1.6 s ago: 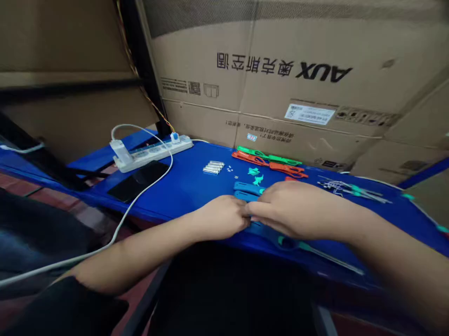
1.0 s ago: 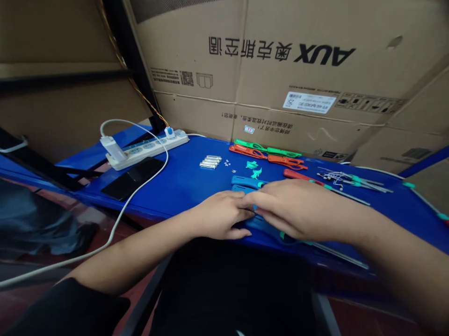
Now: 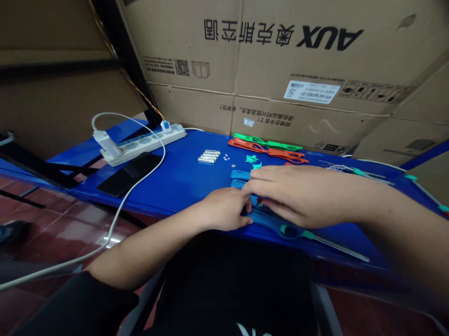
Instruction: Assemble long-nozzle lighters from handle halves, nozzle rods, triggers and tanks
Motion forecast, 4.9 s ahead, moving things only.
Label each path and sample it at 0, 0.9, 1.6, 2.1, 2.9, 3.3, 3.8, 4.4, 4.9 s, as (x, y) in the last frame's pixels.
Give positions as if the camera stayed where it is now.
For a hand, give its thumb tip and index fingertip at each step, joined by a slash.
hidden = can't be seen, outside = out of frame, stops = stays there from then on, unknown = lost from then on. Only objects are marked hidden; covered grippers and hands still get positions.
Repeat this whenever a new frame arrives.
small purple-handled screwdriver: (257, 203) hidden (294, 205) (292, 208) (294, 146) (274, 162) (275, 161) (286, 154) (293, 135)
blue long-nozzle lighter: (290, 231) (290, 234) (290, 224) (287, 222) stops
left hand: (249, 220)/(248, 211) (252, 214)/(250, 212) (254, 209)/(251, 210) (253, 213)/(249, 209) (253, 217)/(249, 210) (252, 212)/(246, 210) (250, 216)/(247, 209) (244, 86)/(243, 97) (231, 160)/(230, 160)
right hand: (262, 206)/(255, 207) (281, 203)/(265, 213) (298, 205)/(301, 200) (294, 209)/(295, 202) (293, 147)/(302, 135) (273, 163)/(278, 152) (274, 162)/(280, 151) (285, 155)/(294, 143) (289, 135)/(299, 123)

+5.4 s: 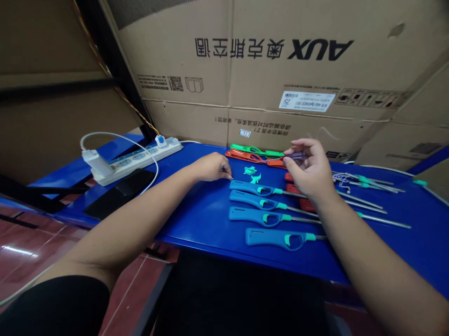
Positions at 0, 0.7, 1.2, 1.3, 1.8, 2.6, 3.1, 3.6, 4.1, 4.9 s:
small purple-handled screwdriver: (288, 157) (278, 172) (255, 185) (249, 190) (242, 195) (241, 199) (241, 202) (242, 200) (244, 198) (236, 207)
left hand: (231, 178)/(231, 179) (227, 174)/(231, 177) (225, 206)/(237, 196) (225, 217)/(239, 206) (232, 221)/(235, 209) (236, 224)/(240, 213) (236, 225)/(248, 211) unknown
right hand: (283, 159)/(292, 146) (272, 166)/(276, 156) (249, 187)/(250, 172) (242, 193)/(242, 177) (235, 201)/(234, 193) (229, 197)/(232, 195) (238, 205)/(229, 197) (238, 200)/(237, 194) (242, 202)/(239, 198) (243, 203)/(242, 199)

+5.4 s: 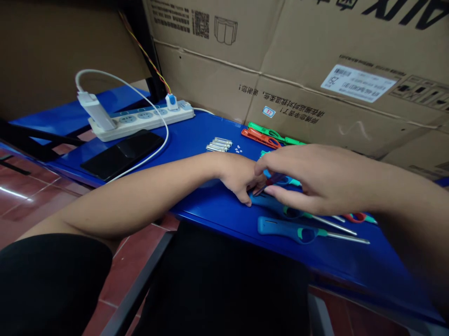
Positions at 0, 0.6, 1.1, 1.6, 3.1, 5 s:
small purple-handled screwdriver: (267, 184) (259, 190) (271, 181) hidden (346, 150) (342, 292)
blue long-nozzle lighter: (305, 233) (305, 233) (305, 233) (305, 233) (305, 233) (343, 255)
blue long-nozzle lighter: (290, 211) (291, 210) (290, 211) (291, 211) (296, 214) (331, 229)
left hand: (250, 206)/(252, 197) (249, 205)/(253, 197) (248, 205)/(253, 197) (248, 203)/(251, 196) (245, 145)/(243, 145) (273, 173)/(279, 171)
right hand: (270, 188)/(264, 185) (267, 185)/(264, 182) (278, 185)/(256, 178) (274, 185)/(249, 187) (363, 147)/(367, 130) (322, 252)/(316, 224)

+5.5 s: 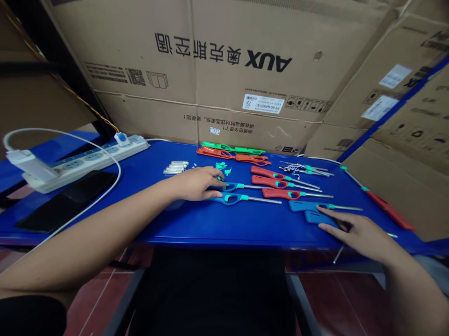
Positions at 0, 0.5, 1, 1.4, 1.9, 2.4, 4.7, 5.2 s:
small purple-handled screwdriver: (345, 241) (347, 227) (319, 204) (254, 168) (228, 170) (229, 172) hidden (214, 186)
blue long-nozzle lighter: (335, 221) (335, 210) (327, 208) (338, 212) stops
blue long-nozzle lighter: (320, 207) (323, 198) (311, 197) (317, 197) (317, 197) (317, 197) hidden hidden
blue long-nozzle lighter: (231, 199) (216, 210) (221, 216) (250, 223) stops
blue long-nozzle lighter: (230, 187) (215, 196) (214, 204) (234, 203) (229, 204) (231, 203) (241, 205) (240, 206)
left hand: (221, 196)/(226, 187) (204, 208)/(212, 199) (211, 222)/(221, 208) (235, 196)/(236, 187) (225, 189)/(222, 193) (206, 206)/(215, 197) (209, 216)/(221, 200) (209, 216)/(222, 202)
right hand: (319, 224)/(317, 208) (323, 212)/(321, 197) (304, 189)/(302, 181) (247, 153)/(238, 146) (215, 166)/(220, 167) (209, 167)/(223, 183) (202, 188)/(201, 186) (210, 192)/(201, 191)

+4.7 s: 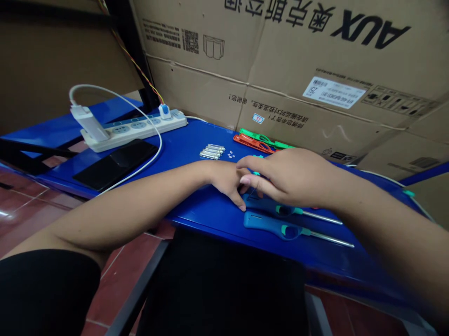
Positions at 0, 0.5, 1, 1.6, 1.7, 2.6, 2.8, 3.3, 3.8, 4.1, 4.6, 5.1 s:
small purple-handled screwdriver: hidden (265, 182) (261, 184) (256, 187) (256, 187) (259, 186) (260, 186) (255, 193) (281, 177) (295, 168) (281, 164) (298, 159)
right hand: (251, 182)/(247, 178) (260, 188)/(247, 184) (259, 185)/(251, 179) (258, 181)/(251, 174) (258, 182)/(249, 177) (254, 184)/(259, 184) (255, 190)/(252, 188) (260, 192)/(252, 191) (259, 187)/(256, 183) (296, 154)/(287, 155) (284, 152)/(278, 155) (304, 147)/(297, 148)

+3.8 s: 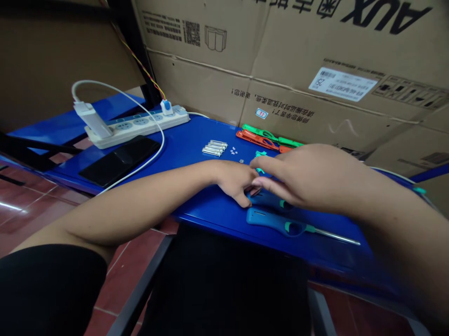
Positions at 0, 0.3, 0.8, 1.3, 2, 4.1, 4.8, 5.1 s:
small purple-handled screwdriver: (286, 173) (301, 163) (285, 160) (304, 154) (305, 167) (260, 206) (271, 207) (269, 204)
left hand: (249, 205)/(252, 196) (249, 204)/(250, 196) (253, 194)/(248, 194) (242, 161)/(242, 162) (248, 183)/(246, 177) (248, 223)/(265, 210) (248, 222)/(262, 215) (251, 222)/(253, 212)
right hand: (263, 182)/(260, 179) (302, 148)/(292, 149) (289, 147)/(282, 150) (310, 142)/(303, 143) (313, 141)/(307, 152) (275, 213)/(241, 206) (275, 215)/(256, 207) (269, 202)/(265, 199)

